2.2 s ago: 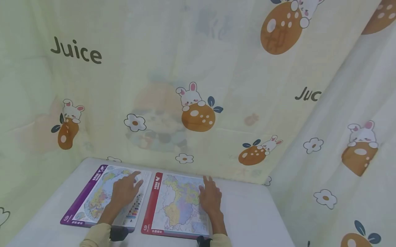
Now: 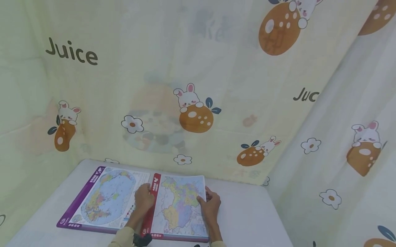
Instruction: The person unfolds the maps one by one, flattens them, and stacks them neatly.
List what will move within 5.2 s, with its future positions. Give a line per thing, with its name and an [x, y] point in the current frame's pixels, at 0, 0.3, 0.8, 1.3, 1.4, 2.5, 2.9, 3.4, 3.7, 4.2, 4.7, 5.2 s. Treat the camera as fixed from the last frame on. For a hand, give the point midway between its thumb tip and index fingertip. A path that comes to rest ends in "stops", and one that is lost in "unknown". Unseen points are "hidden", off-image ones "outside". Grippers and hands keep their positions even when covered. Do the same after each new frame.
red-edged folding China map: [176, 206] [177, 205] [177, 205] [178, 203] [178, 202] [179, 199] [181, 198] [182, 197] [183, 197] [184, 199] [185, 200] [185, 202]
left hand: [159, 187] [159, 186] [160, 186] [160, 185] [160, 185] [146, 180] [139, 179] [132, 178] [131, 177] [130, 177] [129, 178] [128, 179]
right hand: [209, 190] [209, 189] [212, 188] [213, 187] [214, 187] [234, 180] [242, 180] [249, 184] [253, 186] [259, 190] [262, 192] [263, 195]

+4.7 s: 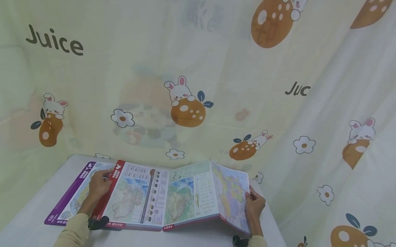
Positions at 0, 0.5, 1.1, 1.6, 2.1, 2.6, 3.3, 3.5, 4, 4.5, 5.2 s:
purple-edged folding world map: [85, 192] [85, 192] [85, 192] [85, 192] [85, 192] [85, 192] [85, 192] [85, 192] [96, 190] [91, 192] [92, 199]
left hand: [120, 173] [119, 175] [117, 173] [117, 172] [117, 173] [117, 174] [114, 174] [108, 171] [101, 178] [105, 175] [107, 175]
right hand: [254, 187] [256, 189] [256, 190] [257, 190] [256, 190] [256, 190] [258, 192] [256, 185] [186, 194] [176, 203] [176, 204]

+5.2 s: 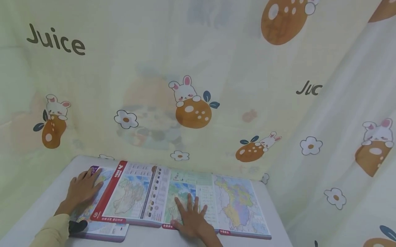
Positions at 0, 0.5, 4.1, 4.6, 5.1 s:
purple-edged folding world map: [94, 204] [88, 230] [109, 246] [152, 210] [162, 197]
left hand: [111, 176] [107, 187] [86, 229] [135, 191] [145, 187]
right hand: [180, 206] [181, 205] [175, 227] [196, 200] [200, 191]

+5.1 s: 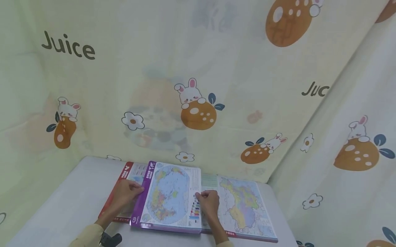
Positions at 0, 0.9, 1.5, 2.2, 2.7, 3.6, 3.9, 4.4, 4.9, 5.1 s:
purple-edged folding world map: [169, 196] [170, 196] [170, 195] [170, 196] [172, 195] [179, 195] [179, 194] [181, 194] stops
left hand: [151, 187] [151, 184] [154, 180] [153, 181] [153, 181] [146, 178] [141, 177] [135, 176] [129, 177] [127, 177]
right hand: [205, 192] [204, 190] [204, 185] [205, 183] [206, 183] [227, 181] [236, 182] [249, 188] [258, 191] [261, 192]

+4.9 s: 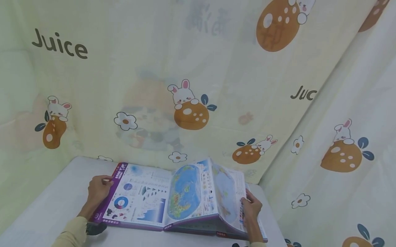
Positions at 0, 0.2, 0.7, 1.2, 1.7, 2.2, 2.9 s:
right hand: [249, 191] [252, 192] [258, 195] [260, 197] stops

